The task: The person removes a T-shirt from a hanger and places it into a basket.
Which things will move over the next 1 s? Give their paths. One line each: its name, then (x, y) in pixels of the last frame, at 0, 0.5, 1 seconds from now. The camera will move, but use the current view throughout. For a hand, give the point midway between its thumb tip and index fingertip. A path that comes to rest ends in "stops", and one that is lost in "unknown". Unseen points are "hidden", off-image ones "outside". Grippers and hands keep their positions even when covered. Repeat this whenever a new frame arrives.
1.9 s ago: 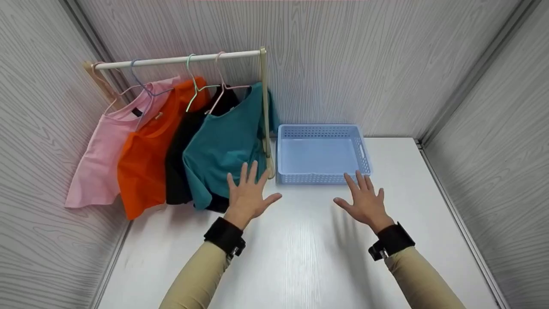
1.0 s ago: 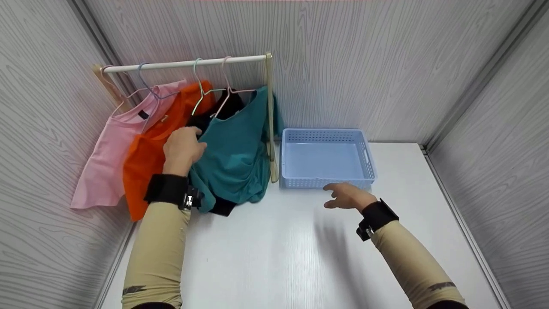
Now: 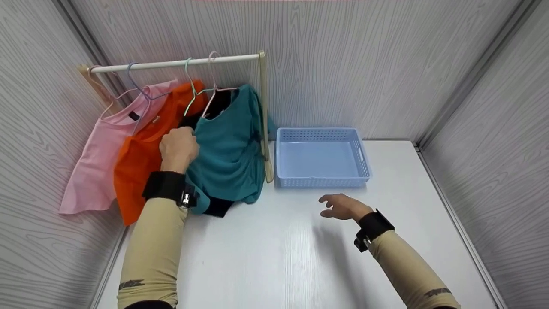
teal T-shirt: (228, 150) (214, 156) (209, 174)
pink wire hanger: (215, 91) (197, 98) (211, 131)
left hand: (190, 133) (158, 141) (159, 152)
right hand: (316, 203) (317, 206) (317, 185)

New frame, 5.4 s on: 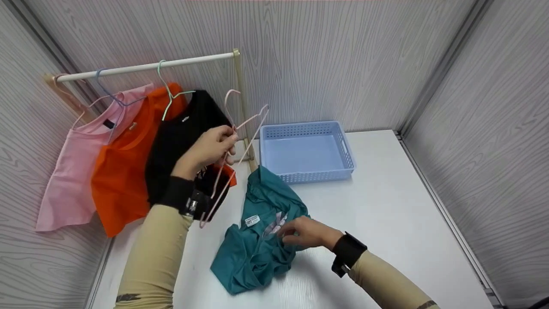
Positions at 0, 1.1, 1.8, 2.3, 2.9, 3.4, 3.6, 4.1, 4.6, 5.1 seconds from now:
teal T-shirt: (259, 236) (266, 228) (264, 229) (263, 228) (266, 233) (289, 225) (303, 216) (317, 145) (313, 151) (313, 156)
pink wire hanger: (238, 133) (226, 95) (237, 93) stops
left hand: (235, 134) (226, 85) (215, 124) (222, 190) (229, 199) (229, 198) (231, 197) (228, 198) (223, 203) (229, 204)
right hand: (277, 234) (308, 222) (298, 221) (257, 231) (273, 234) (302, 214) (313, 195) (330, 126) (316, 138) (309, 166)

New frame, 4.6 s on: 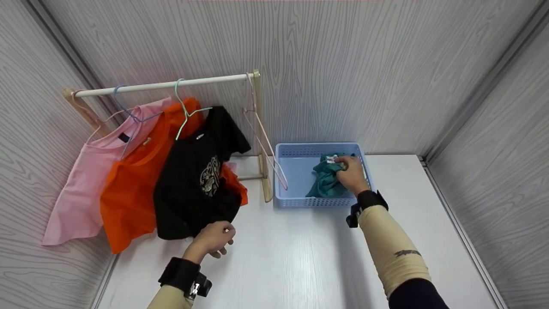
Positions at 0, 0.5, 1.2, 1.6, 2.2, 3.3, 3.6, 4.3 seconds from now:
teal T-shirt: (330, 178) (331, 182) (335, 192) (339, 196) stops
black printed T-shirt: (197, 173) (197, 173) (197, 173) (197, 173) (203, 182) (185, 211) (187, 231) (273, 262)
mint green wire hanger: (187, 116) (187, 116) (187, 116) (187, 116) (189, 116) (176, 156) (201, 193) (278, 206)
light blue plastic basket: (322, 175) (322, 175) (326, 193) stops
left hand: (232, 228) (238, 229) (237, 221) (195, 163) (175, 148) (135, 173) (156, 193) (235, 201)
right hand: (334, 163) (325, 192) (349, 192) (360, 196) (360, 207) (349, 215) (342, 214) (336, 211)

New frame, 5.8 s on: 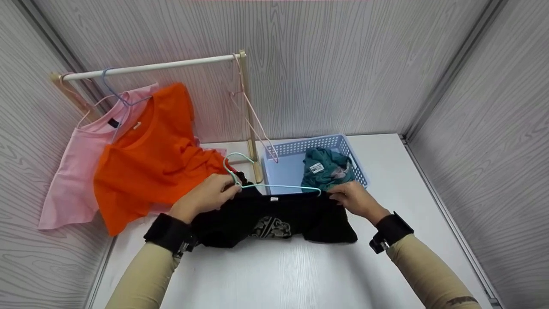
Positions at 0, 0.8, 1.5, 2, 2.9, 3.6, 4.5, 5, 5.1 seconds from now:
black printed T-shirt: (273, 218) (266, 230) (251, 251) (249, 245) (249, 240) (250, 232) (244, 233) (256, 241) (258, 240)
mint green wire hanger: (241, 185) (264, 186) (273, 185) (232, 188) (211, 107) (220, 93) (223, 89) stops
left hand: (237, 187) (259, 187) (268, 186) (227, 191) (212, 105) (221, 87) (216, 163) (222, 187) (222, 190)
right hand: (324, 192) (288, 209) (272, 238) (297, 228) (305, 224) (304, 223) (251, 247) (272, 249) (277, 249)

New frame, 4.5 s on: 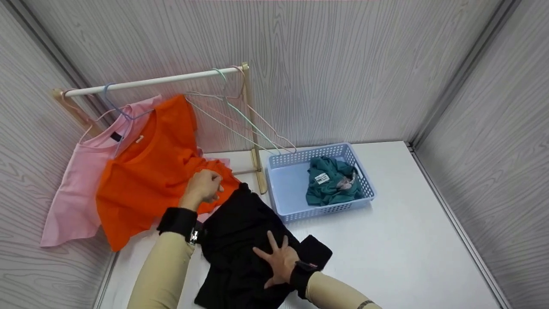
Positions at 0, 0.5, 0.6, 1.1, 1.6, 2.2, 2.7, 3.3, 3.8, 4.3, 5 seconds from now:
black printed T-shirt: (249, 247) (260, 256) (263, 255) (280, 237) (307, 202) (316, 169) (306, 181) (315, 183) stops
orange T-shirt: (157, 172) (157, 172) (157, 172) (157, 172) (157, 172) (157, 172) (157, 172) (157, 172) (157, 172) (170, 171) (183, 174)
blue wire hanger: (132, 119) (132, 119) (132, 119) (132, 119) (132, 119) (132, 119) (132, 119) (132, 119) (132, 119) (133, 119) (150, 119)
left hand: (219, 177) (226, 201) (226, 204) (225, 210) (221, 212) (219, 221) (217, 226) (213, 212) (152, 174) (126, 175) (138, 161)
right hand: (255, 261) (277, 263) (282, 263) (298, 223) (326, 173) (321, 154) (306, 200) (311, 199) (315, 200) (314, 211) (318, 220)

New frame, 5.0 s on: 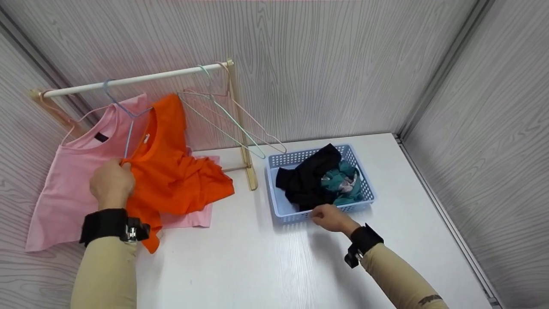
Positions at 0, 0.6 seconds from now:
blue wire hanger: (134, 118) (145, 127)
left hand: (123, 161) (105, 166)

